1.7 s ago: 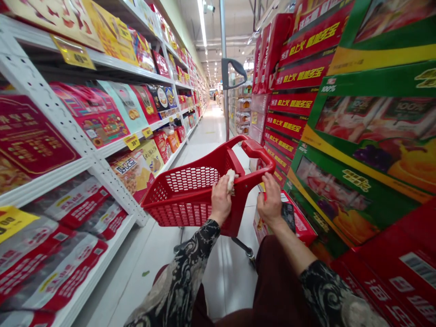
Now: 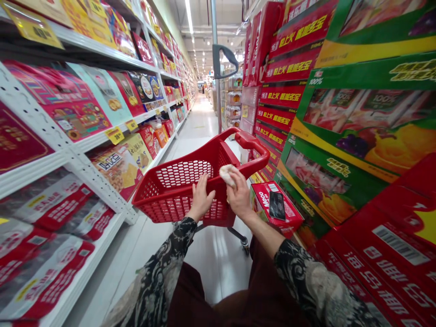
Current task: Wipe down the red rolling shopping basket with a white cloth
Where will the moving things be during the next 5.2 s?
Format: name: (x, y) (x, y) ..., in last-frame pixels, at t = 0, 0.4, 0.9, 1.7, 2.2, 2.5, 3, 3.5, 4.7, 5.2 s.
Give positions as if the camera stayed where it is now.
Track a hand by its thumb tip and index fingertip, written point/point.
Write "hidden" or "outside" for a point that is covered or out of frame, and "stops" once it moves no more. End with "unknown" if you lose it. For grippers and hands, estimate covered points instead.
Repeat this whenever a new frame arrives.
white cloth: (228, 174) (230, 187) (228, 196) (224, 204) (221, 217) (204, 197) (198, 225) hidden (154, 231) (169, 223)
left hand: (214, 191)/(212, 175) (233, 192)/(232, 187) (236, 203)/(239, 199) (188, 215)/(187, 193) (183, 220)/(182, 198) (182, 224)/(180, 203) (175, 233)/(171, 211) (166, 240)/(160, 218) (146, 246)/(138, 225) (156, 240)/(150, 216)
right hand: (230, 185)/(227, 175) (234, 186)/(236, 178) (233, 206)/(226, 190) (231, 212)/(221, 205) (226, 223)/(216, 218) (207, 208)/(198, 199) (200, 227)/(191, 221) (184, 227)/(177, 224) (159, 233)/(151, 230) (172, 223)/(161, 220)

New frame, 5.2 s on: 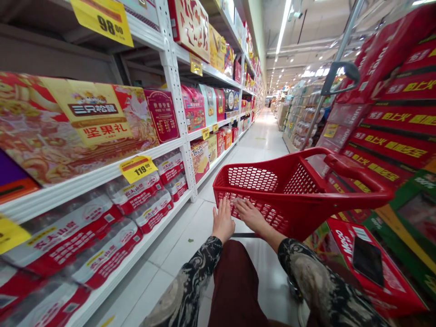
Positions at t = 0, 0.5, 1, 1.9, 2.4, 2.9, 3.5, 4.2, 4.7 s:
red rolling shopping basket: (276, 192) (275, 191) (272, 193) (274, 195) (273, 195) (274, 196) (274, 194) (269, 196) (266, 196)
white cloth: (239, 213) (255, 212) (294, 193) (324, 198) (309, 194) (326, 193) (343, 190) (280, 196) (296, 189)
left hand: (230, 222)/(229, 200) (249, 221)/(249, 199) (269, 224)/(268, 201) (303, 232)/(306, 204) (289, 225)/(290, 199) (279, 218)/(280, 195) (266, 213)/(264, 193) (253, 216)/(253, 195) (244, 213)/(244, 194)
right hand: (241, 214)/(233, 207) (258, 218)/(251, 209) (297, 208)/(287, 195) (332, 215)/(320, 200) (312, 210)/(303, 196) (327, 205)/(319, 189) (347, 202)/(343, 186) (285, 203)/(278, 191) (299, 194)/(292, 185)

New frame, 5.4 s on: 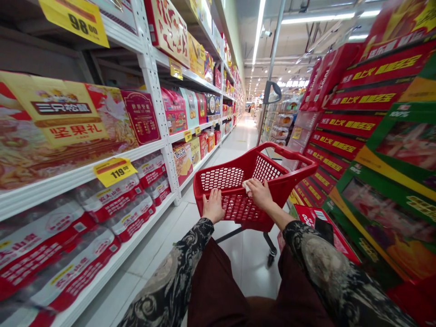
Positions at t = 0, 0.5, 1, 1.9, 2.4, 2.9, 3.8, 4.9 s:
red rolling shopping basket: (245, 187) (250, 186) (250, 183) (246, 182) (252, 185) (258, 185) (257, 184) (260, 187)
white cloth: (247, 187) (262, 184) (255, 187) (257, 187) (258, 199) (266, 208) (236, 197) (238, 205)
left hand: (221, 209)/(220, 190) (224, 211)/(221, 192) (236, 214)/(231, 194) (225, 215)/(226, 197) (243, 220)/(248, 202) (236, 219)/(243, 199) (227, 211)/(230, 194) (232, 213)/(237, 196)
right hand: (251, 190)/(246, 183) (264, 186)/(258, 180) (257, 189)/(251, 185) (260, 188)/(253, 185) (264, 204)/(255, 198) (268, 214)/(262, 202) (237, 206)/(233, 195) (242, 217)/(235, 210)

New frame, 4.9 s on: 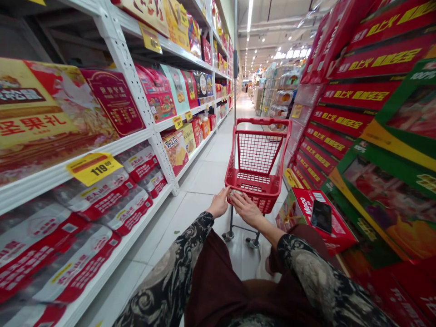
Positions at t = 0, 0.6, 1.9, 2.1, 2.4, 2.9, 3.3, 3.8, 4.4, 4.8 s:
white cloth: (232, 194) (237, 195) (261, 207) (263, 205) (264, 199) (274, 197) (271, 210) (262, 206) (254, 200) (255, 190)
left hand: (227, 204)/(232, 185) (227, 218)/(226, 198) (258, 233)/(260, 207) (259, 230)/(261, 205) (258, 228)/(260, 202) (261, 228)/(262, 203) (265, 231)/(266, 207) (259, 228)/(259, 204) (252, 224)/(251, 201) (247, 219)/(246, 195)
right hand: (238, 207)/(230, 200) (243, 207)/(235, 198) (262, 219)/(255, 210) (264, 217)/(257, 207) (268, 213)/(262, 203) (276, 212)/(272, 199) (277, 221)/(269, 210) (264, 220)/(256, 210) (254, 216)/(248, 206) (255, 205)/(250, 194)

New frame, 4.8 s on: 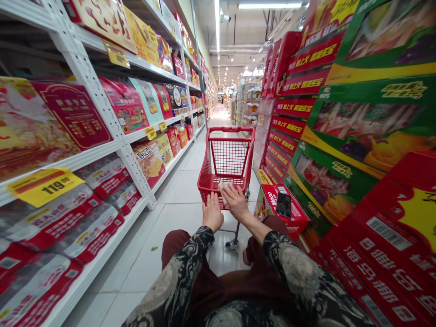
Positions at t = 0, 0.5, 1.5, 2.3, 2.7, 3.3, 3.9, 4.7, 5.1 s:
white cloth: (223, 188) (212, 190) (211, 199) (230, 198) (232, 187) (247, 180) (234, 184) (247, 183) (239, 182)
left hand: (218, 214)/(216, 193) (210, 215)/(208, 195) (205, 212)/(204, 193) (222, 212)/(224, 193) (223, 212)/(225, 193) (220, 207)/(221, 190) (210, 200)/(210, 186) (219, 197)/(222, 183) (220, 197)/(223, 183)
right hand: (225, 202)/(219, 192) (215, 203)/(208, 195) (210, 210)/(203, 205) (232, 208)/(225, 205) (235, 199)/(228, 193) (250, 192)/(245, 181) (237, 194)/(231, 185) (247, 191)/(244, 180) (244, 190)/(239, 178)

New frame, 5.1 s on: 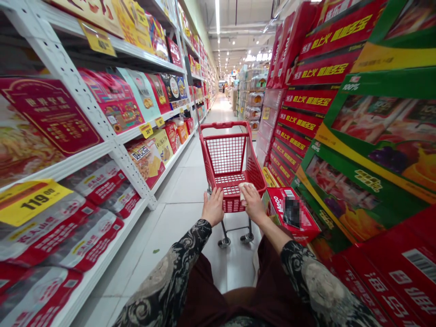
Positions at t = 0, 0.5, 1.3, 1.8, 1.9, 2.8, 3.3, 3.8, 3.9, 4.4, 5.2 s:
red rolling shopping basket: (232, 175) (230, 174) (230, 170) (225, 171) (225, 172) (222, 175) (220, 173) (219, 174) (220, 173) (219, 172) (217, 170)
white cloth: (243, 191) (240, 193) (251, 190) (247, 189) (242, 188) (234, 199) (232, 199) (232, 199) (236, 206) (251, 188) (254, 188)
left hand: (222, 209)/(225, 192) (227, 206)/(231, 192) (227, 202)/(233, 187) (231, 201)/(237, 187) (232, 201)/(238, 187) (222, 211)/(228, 196) (222, 213)/(224, 196) (223, 214)/(225, 195) (224, 215)/(225, 197) (223, 196)/(228, 180) (219, 190)/(222, 176)
right hand: (248, 200)/(243, 187) (243, 198)/(237, 188) (253, 197)/(246, 187) (250, 198)/(245, 187) (246, 201)/(240, 191) (238, 212)/(231, 208) (236, 210)/(229, 205) (237, 210)/(229, 205) (238, 215)/(231, 211) (251, 200)/(245, 185) (257, 195)/(252, 184)

